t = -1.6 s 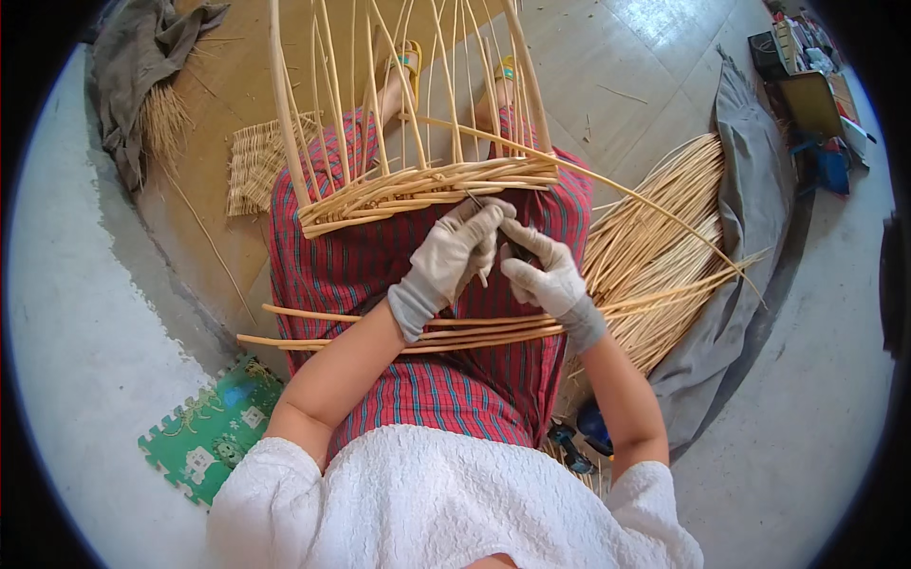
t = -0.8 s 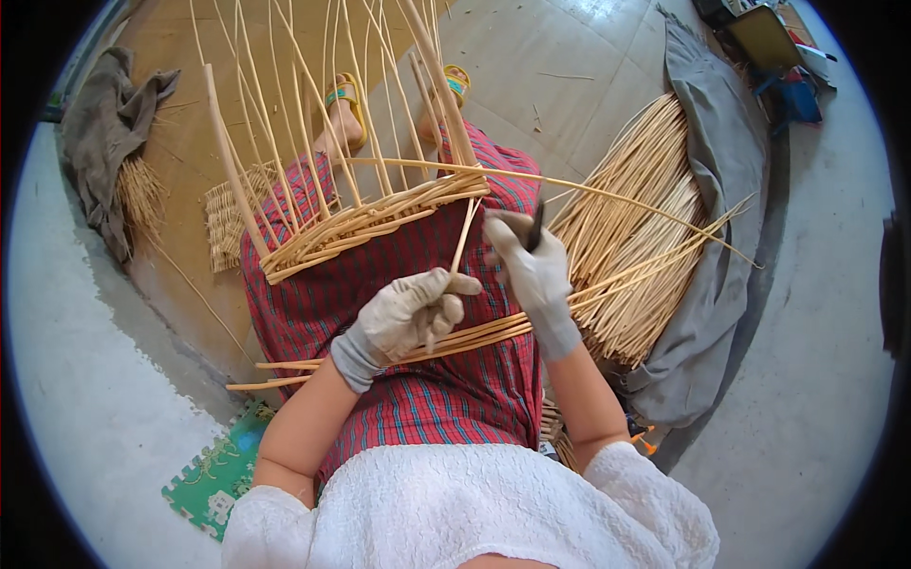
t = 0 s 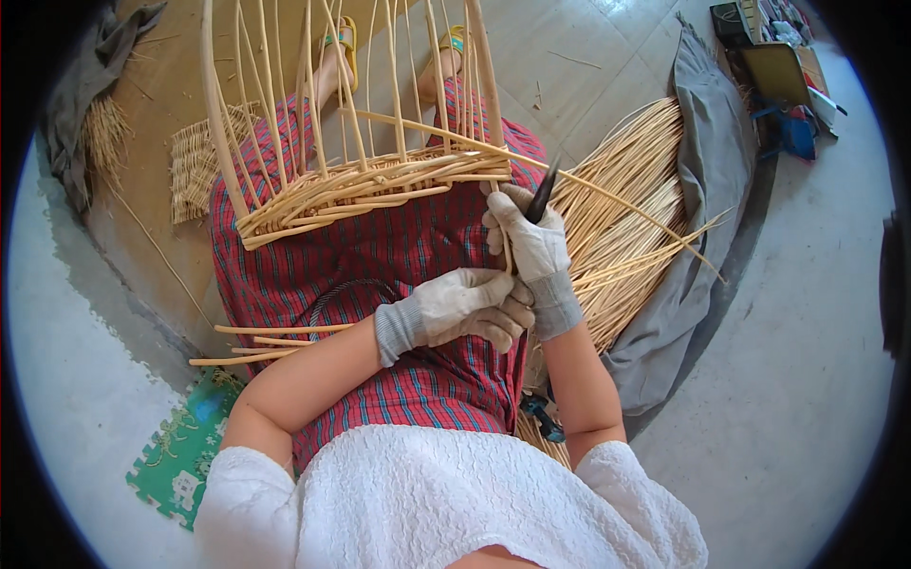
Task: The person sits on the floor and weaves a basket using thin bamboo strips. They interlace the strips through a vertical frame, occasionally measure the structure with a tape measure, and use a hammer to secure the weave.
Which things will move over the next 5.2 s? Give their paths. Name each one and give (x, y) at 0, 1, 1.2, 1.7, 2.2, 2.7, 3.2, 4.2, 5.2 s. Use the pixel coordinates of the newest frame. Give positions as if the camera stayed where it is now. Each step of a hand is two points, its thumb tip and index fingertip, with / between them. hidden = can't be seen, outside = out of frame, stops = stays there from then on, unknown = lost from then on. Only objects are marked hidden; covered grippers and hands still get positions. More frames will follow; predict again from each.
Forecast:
woven basket frame with upright stakes: (370, 178) (367, 167) (367, 157) (361, 152) (363, 162) (364, 170) (360, 165) (352, 169) (391, 141)
dark pointed metal tool: (542, 192) (446, 211) (474, 198) (476, 219) (478, 242) (458, 267) (465, 259) (440, 179) hidden
left hand: (508, 280)/(525, 298) (391, 225)/(390, 239) (386, 224)/(421, 211) (402, 213)/(386, 208) (400, 241)/(395, 217) (396, 257)/(394, 218) (398, 260)/(395, 207) (352, 222)/(374, 202) (399, 112)/(403, 98)
right hand: (495, 195)/(486, 192) (438, 215)/(424, 196) (451, 220)/(437, 199) (431, 217)/(426, 191) (425, 242)/(421, 215) (428, 246)/(420, 219) (434, 246)/(412, 212) (407, 200)/(418, 182) (476, 311)/(470, 271)

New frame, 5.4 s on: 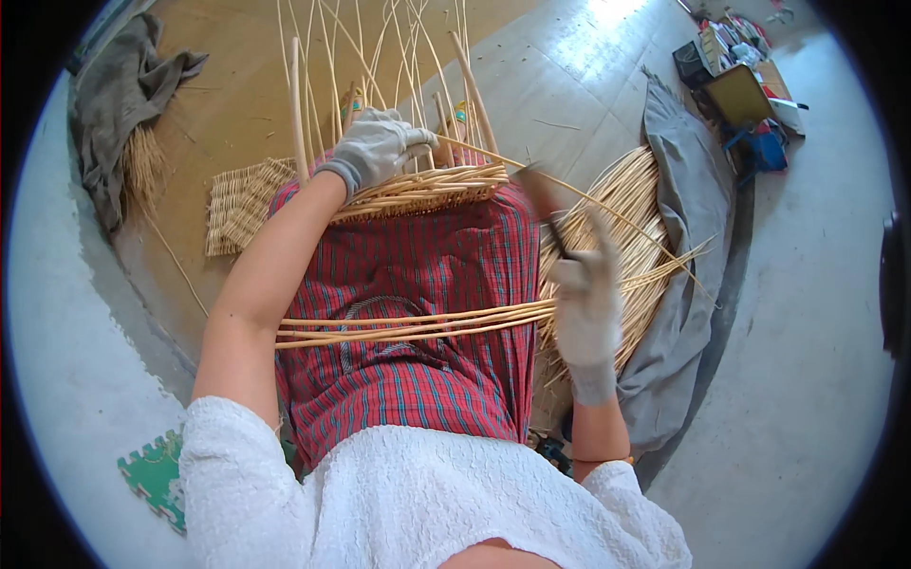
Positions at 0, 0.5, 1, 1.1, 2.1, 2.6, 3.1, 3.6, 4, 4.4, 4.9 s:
woven basket frame with upright stakes: (413, 179) (409, 181) (403, 185) (403, 179) (411, 215) (409, 208) (403, 212) stops
small hammer: (545, 211) (692, 407) (447, 203) (539, 214) hidden hidden hidden hidden hidden hidden hidden
long thin bamboo strip: (576, 192) (576, 192) (576, 192) (576, 192) (604, 271) (593, 227) (626, 214) (546, 58) (596, 185) (615, 178) (615, 178)
left hand: (423, 150)/(429, 142) (407, 147)/(429, 144) (357, 134)/(355, 111) (383, 184)/(375, 140) (385, 277)/(388, 240) (385, 264)/(386, 229) (463, 227)/(459, 234) (463, 230)/(460, 243) (443, 235)/(434, 209) (477, 258)/(477, 238) (481, 269)/(494, 233)
right hand: (564, 278)/(584, 227) (522, 261)/(518, 250) (483, 240)/(482, 241) (536, 260)/(525, 262) (562, 248)/(561, 244) (554, 231)/(551, 230) (542, 229)/(541, 228) (479, 146)/(493, 91) (542, 197)/(550, 187) (493, 126)/(470, 142) (515, 132)/(491, 159)

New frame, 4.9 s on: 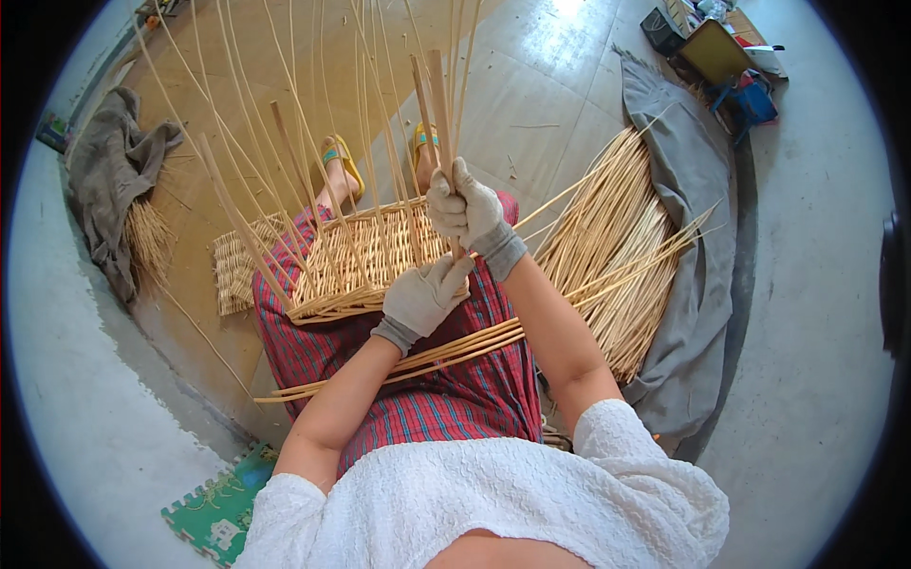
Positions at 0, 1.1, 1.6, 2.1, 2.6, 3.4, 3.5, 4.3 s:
long thin bamboo strip: (569, 191) (575, 195) (553, 275) (228, 346) (223, 285) (539, 156) (489, 149) (440, 149)
left hand: (465, 297)/(470, 260) (460, 292)/(452, 237) (441, 284)/(449, 243) (383, 276)/(389, 270) (389, 260)/(387, 265) (436, 160)/(428, 146) (398, 189)/(390, 176) (357, 186)/(392, 150)
right hand: (465, 159)/(445, 192) (562, 206)/(533, 203) (500, 279)/(475, 286) (435, 221)/(444, 242) (434, 278)/(458, 247) (450, 252)/(453, 241) (446, 253)/(450, 243) (455, 259)/(473, 239)

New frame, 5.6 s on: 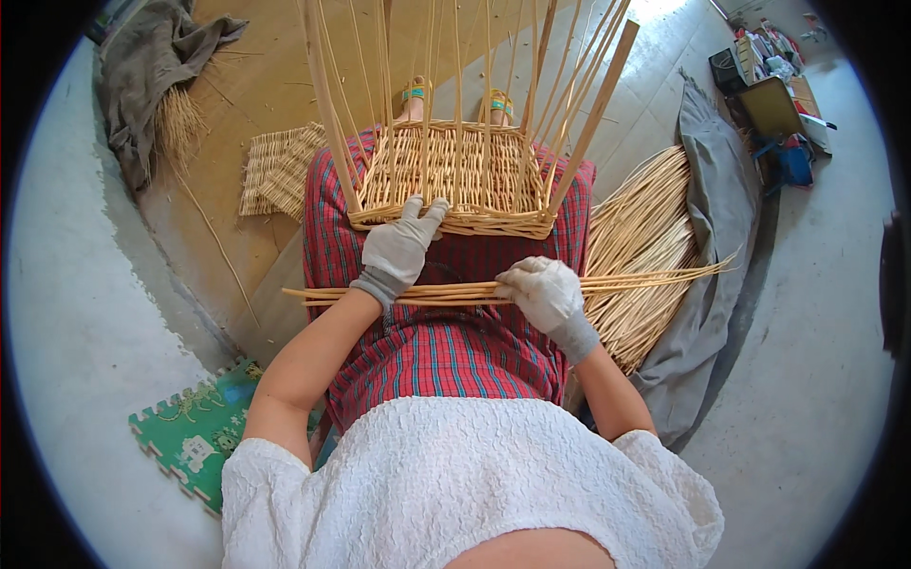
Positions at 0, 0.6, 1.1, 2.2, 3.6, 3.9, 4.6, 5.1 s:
long thin bamboo strip: (527, 289) (648, 244) (660, 272) (490, 11) (668, 225) stops
long thin bamboo strip: hidden hidden hidden hidden (602, 219) (659, 249) (662, 271) (668, 225)
left hand: (431, 232)/(434, 203) (466, 290)/(478, 284) (437, 235)/(443, 201) (487, 193)/(490, 197) (379, 247)/(385, 235) (424, 248)/(422, 222) (422, 213)/(404, 177) (477, 213)/(473, 215)
right hand: (505, 290)/(508, 282) (564, 255)/(558, 235) (612, 248)/(615, 245) (476, 73)/(513, 40) (526, 275)/(531, 254) (580, 244)/(589, 234) (590, 246)/(594, 244) (581, 211)/(584, 205)

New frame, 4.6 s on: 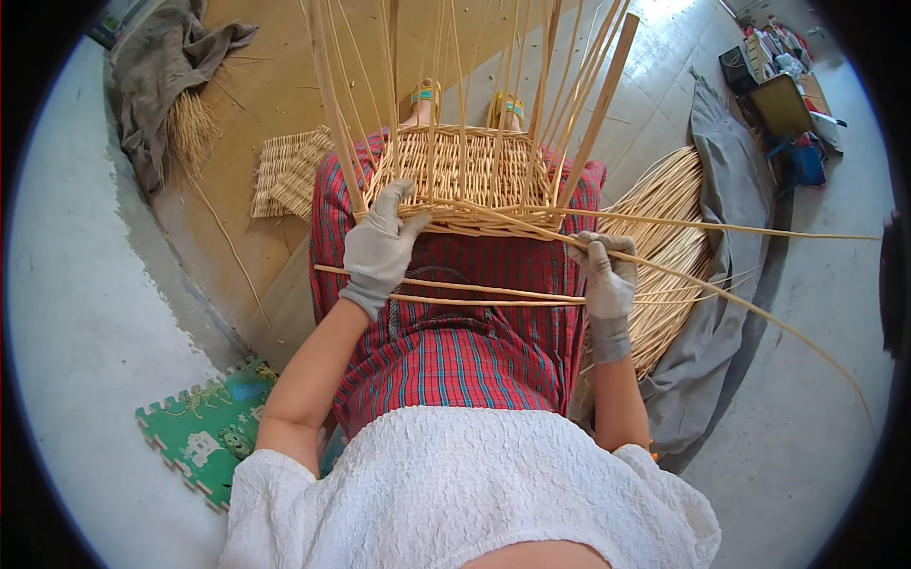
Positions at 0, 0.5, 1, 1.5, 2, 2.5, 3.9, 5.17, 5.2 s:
woven basket frame with upright stakes: (458, 174) (458, 178) (437, 173) (439, 177) (461, 177) (457, 176) (464, 177) (439, 168) (436, 173)
long thin bamboo strip: (676, 223) (676, 223) (676, 223) (676, 223) (723, 240) stops
long thin bamboo strip: (669, 270) (675, 223) outside (706, 125) (722, 223) (604, 35) (694, 154) stops
left hand: (425, 215)/(406, 179) (482, 214)/(478, 216) (468, 188)/(465, 201) (497, 202)/(477, 215) (500, 182)/(499, 161) (533, 199)/(531, 210) (457, 206)/(459, 164) (516, 231)/(518, 189) (516, 228)/(516, 186)
right hand: (596, 245)/(600, 243) (586, 210)/(589, 204) (484, 72)/(496, 54) (575, 187)/(563, 184) (634, 220)/(630, 216) (560, 122)/(565, 76) (477, 206)/(510, 163) (517, 131)/(510, 141) (516, 126)/(508, 137)

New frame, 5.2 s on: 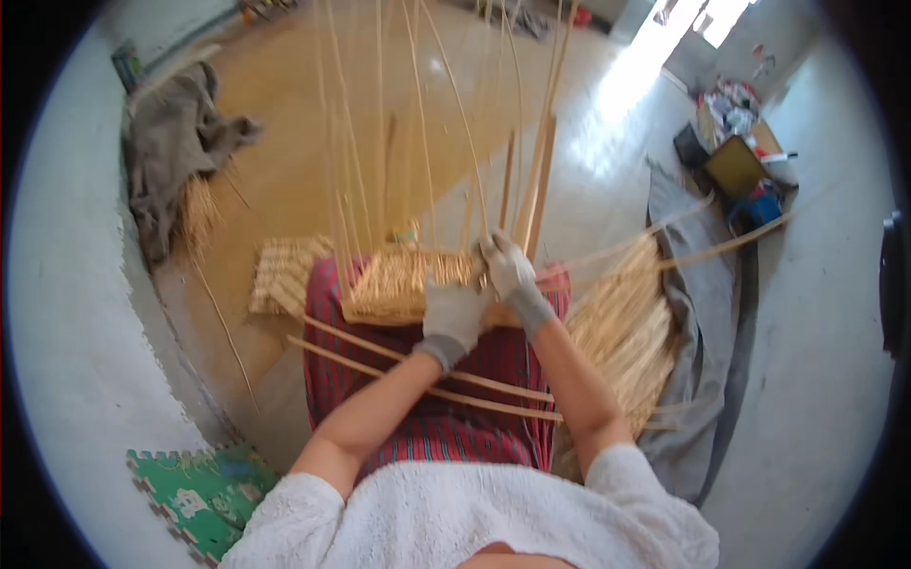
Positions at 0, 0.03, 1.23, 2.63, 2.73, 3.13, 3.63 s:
woven basket frame with upright stakes: (420, 280) (417, 284) (463, 281) (444, 292) (441, 293) (445, 287) (443, 285)
blue tape measure: hidden hidden hidden hidden (573, 453) (556, 259) (547, 265)
left hand: (485, 332)/(486, 297) (485, 329)/(484, 293) (415, 335)/(424, 300) (344, 326)/(352, 306) (348, 327)/(359, 308) (358, 333)/(370, 317) (359, 327)/(364, 304)
right hand: (482, 247)/(477, 256) (481, 243)/(476, 252) (515, 220)/(508, 230) (547, 456)/(539, 460) (577, 438)/(559, 447) (545, 259)/(552, 243) (535, 265)/(546, 239)

